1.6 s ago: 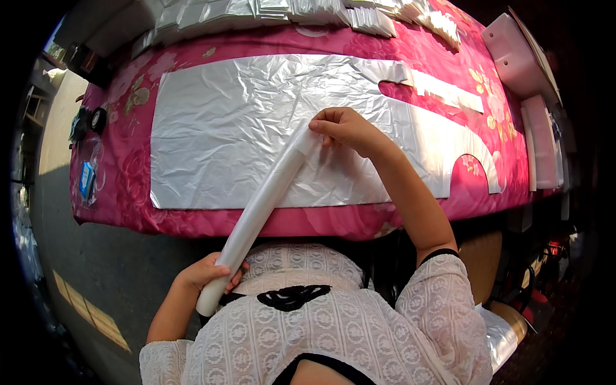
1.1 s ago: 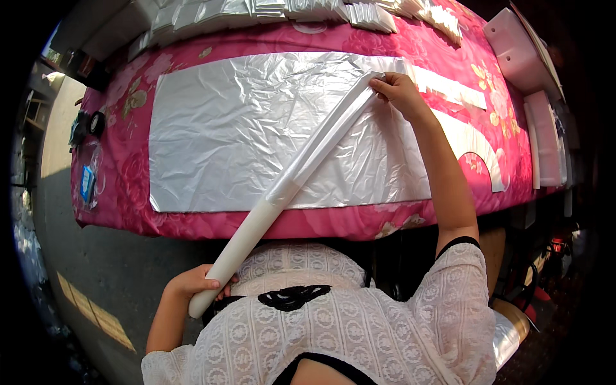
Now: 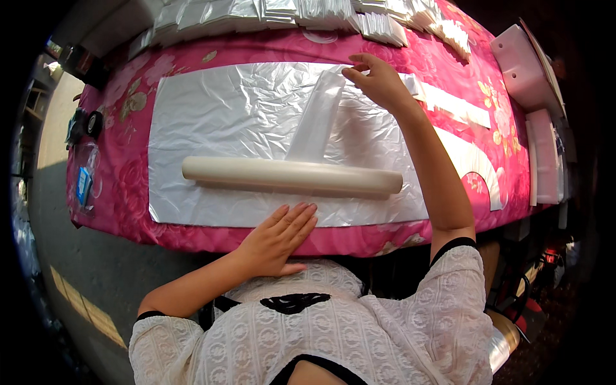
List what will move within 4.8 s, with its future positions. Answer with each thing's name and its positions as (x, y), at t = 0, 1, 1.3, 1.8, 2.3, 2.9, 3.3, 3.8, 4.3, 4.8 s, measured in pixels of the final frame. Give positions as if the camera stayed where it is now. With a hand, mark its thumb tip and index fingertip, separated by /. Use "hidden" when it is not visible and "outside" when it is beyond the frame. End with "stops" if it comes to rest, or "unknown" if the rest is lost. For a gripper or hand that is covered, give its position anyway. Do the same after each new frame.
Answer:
white plastic tube: (293, 174) (312, 174) (310, 85) stops
thin white plastic apron: (310, 144) (301, 153) (302, 167) (301, 184) (304, 185) (305, 148) (302, 146) (307, 179) (299, 157) (314, 161)
left hand: (309, 269)/(310, 218) (301, 249)/(319, 226) (304, 249)/(321, 230) (284, 259)/(297, 249) (295, 224)/(294, 173) (308, 208)/(305, 167) (294, 187)/(303, 157) (288, 209)/(304, 191) (289, 167)/(271, 137) (320, 180)/(305, 132)
right hand: (338, 77)/(343, 68) (342, 181)/(323, 157) (333, 95)/(318, 74) (322, 218)/(298, 198) (324, 196)/(315, 185) (317, 164)/(322, 161) (321, 168)/(308, 148) (327, 189)/(317, 182) (317, 156)/(324, 167) (314, 152)/(324, 164)

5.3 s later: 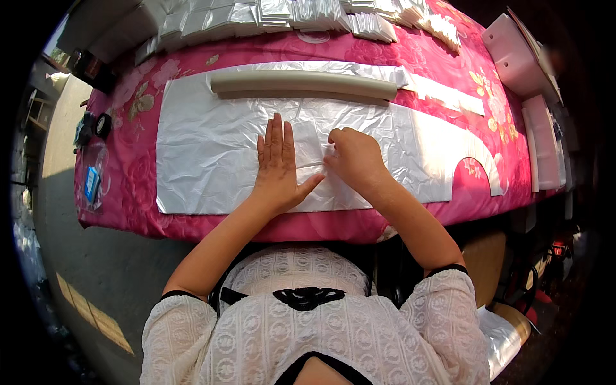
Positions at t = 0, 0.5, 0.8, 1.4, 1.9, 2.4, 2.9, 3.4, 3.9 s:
white plastic tube: (304, 82) (304, 82) (304, 82) (304, 82) (308, 97) (351, 144) (374, 154) (369, 154) (369, 163)
thin white plastic apron: (304, 144) (283, 194) (271, 224) (391, 37) (395, 31) stops
thin white plastic apron: (252, 135) (252, 135) (252, 135) (252, 135) (252, 135) (365, 141) (394, 142) (281, 150) (317, 146)
left hand: (317, 177)/(284, 125) (240, 249)/(246, 247) (247, 243)/(245, 227) (259, 218)/(259, 198) (299, 189)/(299, 152) (366, 203)/(367, 151) (383, 192)/(378, 161) (211, 162)/(214, 159) (305, 159)/(317, 128)
right hand: (323, 157)/(329, 142) (228, 242)/(220, 208) (278, 211)/(277, 204) (394, 39)/(401, 42) (361, 150)/(360, 119) (467, 156)/(470, 145) (412, 175)/(416, 169) (372, 236)/(389, 230) (366, 245)/(373, 242)

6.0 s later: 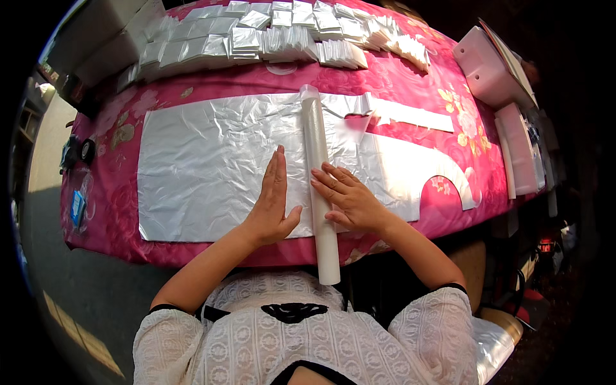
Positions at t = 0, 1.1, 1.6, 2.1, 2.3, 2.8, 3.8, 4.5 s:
white plastic tube: (321, 185) (156, 206) (208, 186) (232, 210) (230, 230) (224, 235) (265, 188) (311, 142)
thin white plastic apron: (241, 168) (156, 174) (215, 147) (243, 185) (245, 199) (238, 208) (275, 168) (270, 181)
left hand: (294, 207)/(278, 153) (176, 279)/(168, 249) (203, 279)/(228, 258) (220, 256)/(228, 249) (208, 280)/(232, 271) (201, 289)/(230, 281) (269, 255)/(271, 218) (290, 276)/(284, 231)
right hand: (319, 218)/(308, 180) (137, 182)/(151, 145) (189, 162)/(191, 155) (228, 160)/(239, 158) (279, 114)/(282, 111) (262, 146)/(263, 150) (292, 110)/(294, 113) (332, 157)/(325, 134)

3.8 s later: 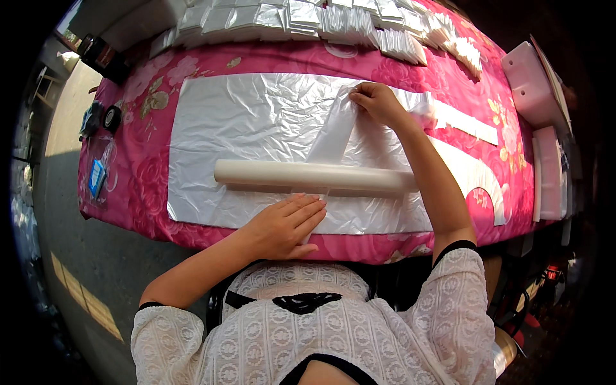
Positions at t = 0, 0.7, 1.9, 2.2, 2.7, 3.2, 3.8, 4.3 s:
white plastic tube: (318, 176) (370, 134) (331, 104) stops
thin white plastic apron: (325, 154) (319, 168) (318, 185) (319, 190) (319, 191) (321, 152) (318, 150) (318, 192)
left hand: (312, 247)/(320, 209) (327, 269)/(329, 222) (299, 259)/(315, 246) (297, 257)/(306, 247) (306, 231)/(313, 188) (323, 205)/(318, 160) (310, 188)/(316, 155) (303, 221)/(317, 199)
right hand: (351, 95)/(352, 100) (388, 153)/(386, 128) (340, 206)/(319, 195) (336, 216)/(319, 199) (336, 206)/(325, 193) (329, 165)/(334, 175) (333, 172)/(321, 148) (336, 205)/(323, 199)

